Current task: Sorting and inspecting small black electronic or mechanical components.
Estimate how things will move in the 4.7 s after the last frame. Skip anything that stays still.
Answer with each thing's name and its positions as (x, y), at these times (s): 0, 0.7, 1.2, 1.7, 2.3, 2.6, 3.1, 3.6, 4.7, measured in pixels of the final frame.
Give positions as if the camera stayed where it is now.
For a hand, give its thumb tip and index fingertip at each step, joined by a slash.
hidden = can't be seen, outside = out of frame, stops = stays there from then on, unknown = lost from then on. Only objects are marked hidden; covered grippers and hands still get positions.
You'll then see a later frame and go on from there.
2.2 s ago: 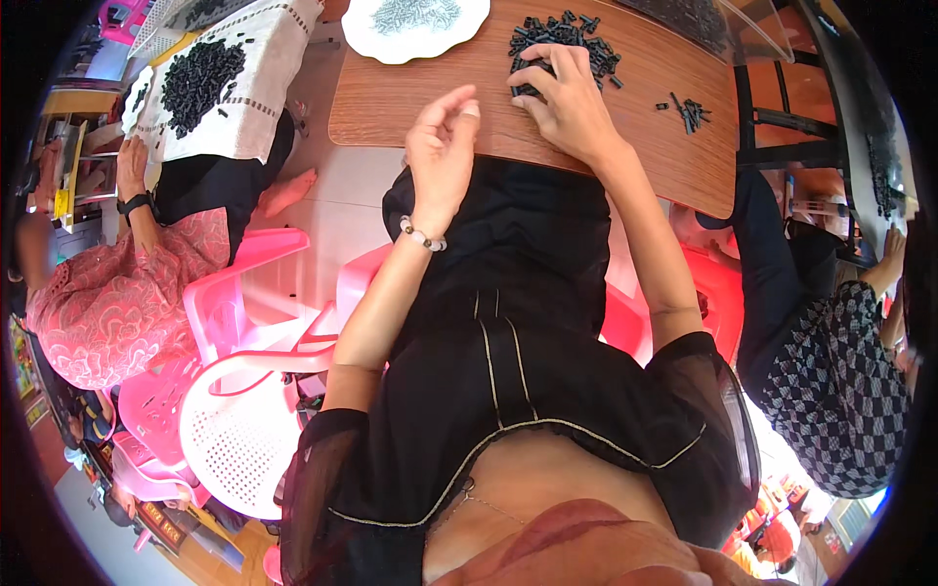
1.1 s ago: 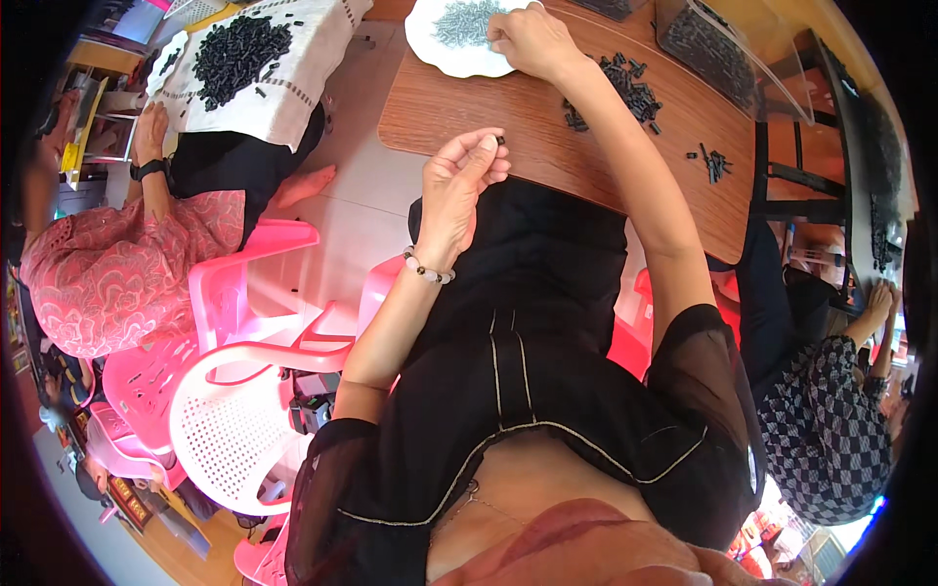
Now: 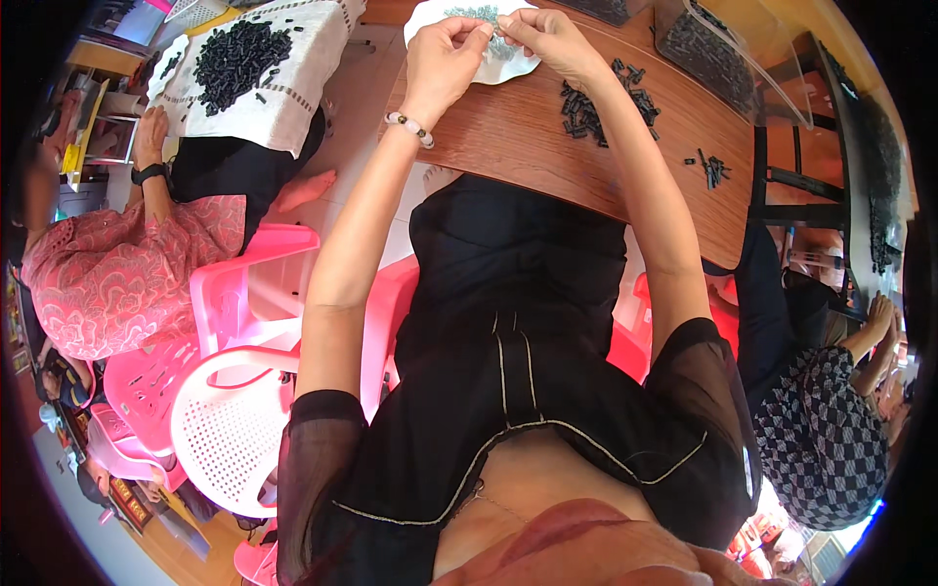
small black plastic housing: (476, 72) (473, 37) (470, 38) (477, 39) (485, 39) (490, 40) (557, 155) (575, 188) (586, 186)
tiny metal spring: (495, 23) hidden hidden hidden hidden (523, 43) (564, 157) hidden hidden
left hand: (490, 28)/(489, 30) (473, 23)/(483, 37) (468, 22)/(481, 40) (474, 19)/(475, 34) (489, 27)/(477, 45) (487, 26)/(497, 41) (543, 134)/(551, 139) (570, 184)/(566, 157) (574, 180)/(584, 176)
right hand: (496, 25)/(493, 35) (492, 19)/(492, 26) (497, 13)/(495, 15) (492, 19)/(500, 26) (517, 26)/(520, 27) (532, 44)/(536, 39) (570, 162)/(580, 154) (584, 199)/(602, 192) (587, 198)/(598, 177)

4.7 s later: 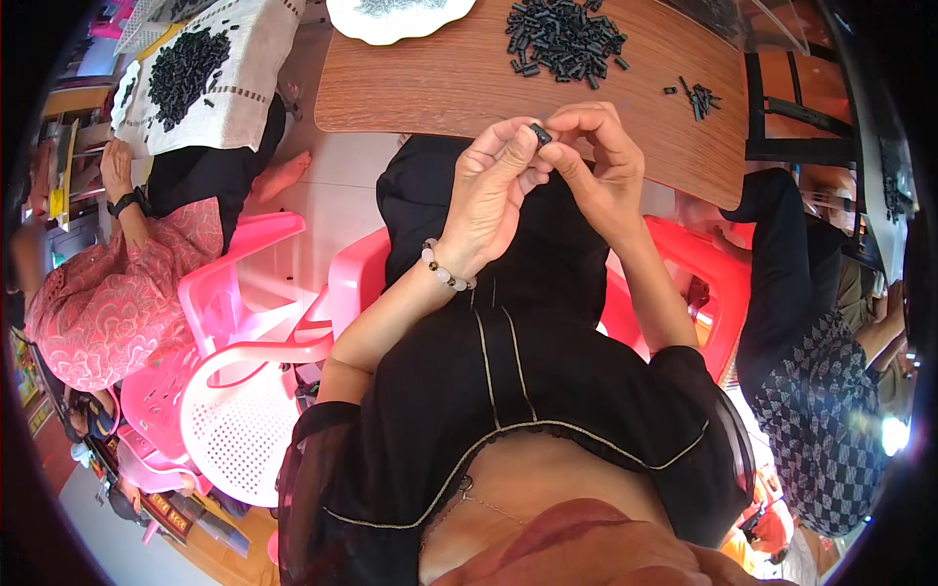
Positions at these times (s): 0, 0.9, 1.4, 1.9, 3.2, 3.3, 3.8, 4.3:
small black plastic housing: (539, 135) (536, 155) (514, 146) (512, 145) (518, 130) (520, 131) (535, 128) hidden
small black plastic plunger: (620, 63) (620, 63) (620, 63) (616, 63) (552, 130) (550, 136) (547, 133) (544, 130)
left hand: (521, 131)/(536, 124) (515, 144)/(543, 151) (499, 139)/(524, 146) (496, 140)/(521, 140) (498, 124)/(530, 127) (499, 125)/(531, 127) (506, 122)/(536, 128) (501, 102)/(540, 107)
right hand: (543, 149)/(553, 124) (535, 169)/(533, 140) (579, 124)/(578, 105) (623, 74)/(627, 66) (563, 127)/(550, 112) (557, 134)/(547, 122) (558, 131)/(554, 123) (567, 129)/(568, 116)

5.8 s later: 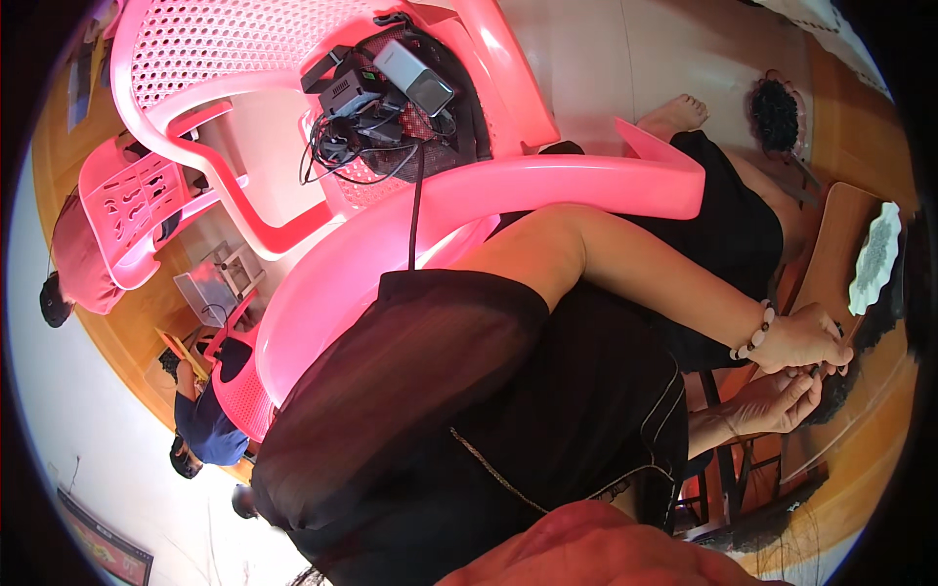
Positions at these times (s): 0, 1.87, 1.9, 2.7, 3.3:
left hand: (843, 359)/(835, 373) (819, 357)/(812, 368) (820, 356)/(811, 368) (814, 347)/(804, 365) (811, 344)/(805, 357)
right hand: (810, 382)/(818, 371) (785, 370)/(794, 362) (785, 369)/(794, 362) (787, 375)/(793, 370) (780, 368)/(788, 377)

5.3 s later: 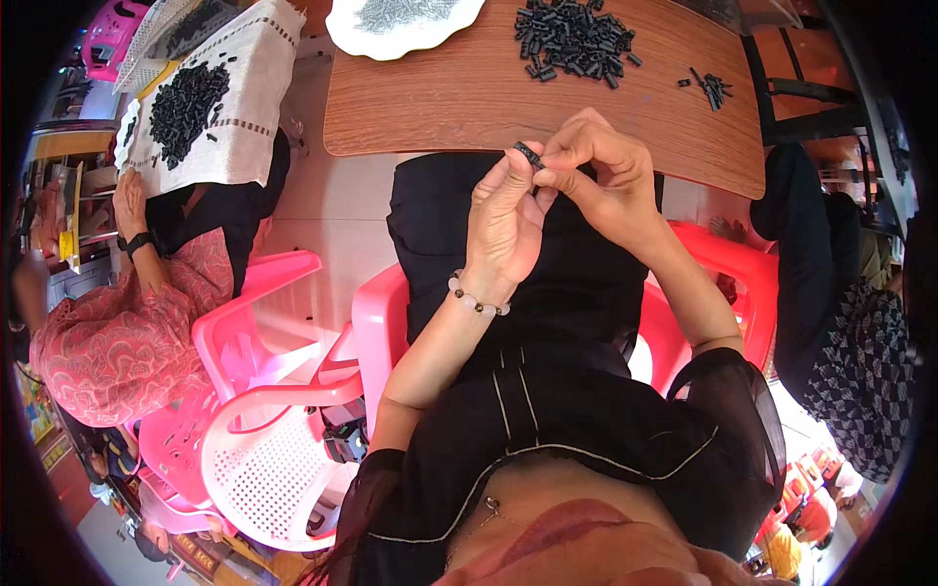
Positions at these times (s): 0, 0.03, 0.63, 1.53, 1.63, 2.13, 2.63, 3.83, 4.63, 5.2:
small black plastic housing: (525, 151) (525, 151) (536, 163) (548, 168) (548, 168) (538, 167) (541, 175) (530, 159) hidden hidden
small black plastic plunger: (538, 164) (538, 165) (549, 177) (560, 182) (560, 181) (551, 182) (552, 188) (547, 163) hidden hidden
left hand: (509, 155)/(530, 149) (509, 155)/(530, 149) (519, 167)/(541, 162) (519, 160)/(558, 164) (522, 158)/(556, 161) (518, 170)/(543, 163) (528, 180)/(546, 174) (512, 172)/(530, 145) (514, 155)/(541, 144) (518, 155)/(540, 147)
right hand: (538, 177)/(552, 169) (539, 178)/(551, 168) (548, 196)/(527, 153) (561, 202)/(540, 152) (562, 204)/(539, 155) (555, 201)/(540, 148) (550, 212)/(536, 168) (548, 177)/(551, 154) outside outside

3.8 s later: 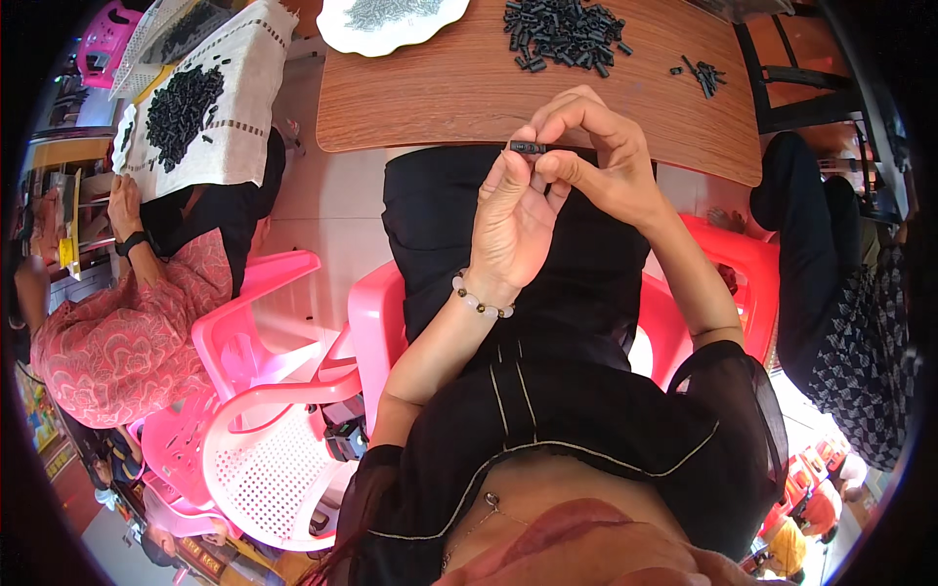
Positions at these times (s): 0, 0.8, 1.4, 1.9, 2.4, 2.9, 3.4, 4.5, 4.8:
small black plastic housing: (624, 48) (624, 48) (624, 48) (624, 46) (619, 62) (552, 128) hidden hidden hidden
left hand: (504, 160)/(522, 133) (507, 144)/(534, 133) (511, 144)/(533, 136) (513, 146)/(533, 138) (547, 133)/(561, 115) (555, 140)/(549, 112) (516, 122)/(527, 109) unknown
right hand: (541, 164)/(543, 141) outside outside (631, 54)/(637, 44) (627, 65)/(623, 60) (567, 133)/(559, 130) (532, 50)/(530, 36) (438, 54)/(429, 42) (441, 20)/(433, 14)

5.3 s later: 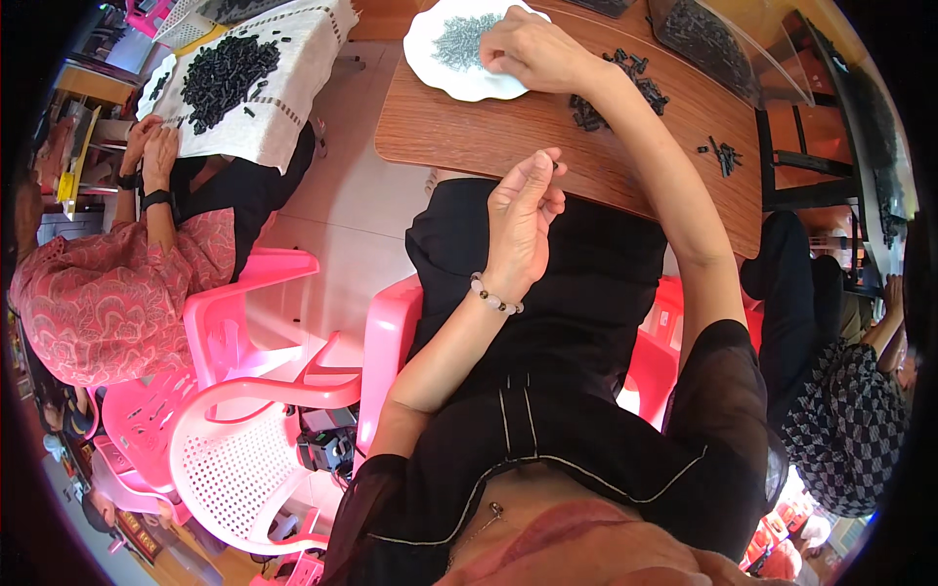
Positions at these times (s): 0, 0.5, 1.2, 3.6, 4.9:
small black plastic housing: hidden (562, 166) (583, 184) stops
left hand: (541, 157)/(555, 153) (532, 162)/(560, 158) (551, 177)/(574, 174) stops
right hand: (498, 63)/(495, 59) (586, 142)/(579, 134) (589, 188)/(589, 170) (662, 124)/(666, 117) (615, 129)/(617, 114)

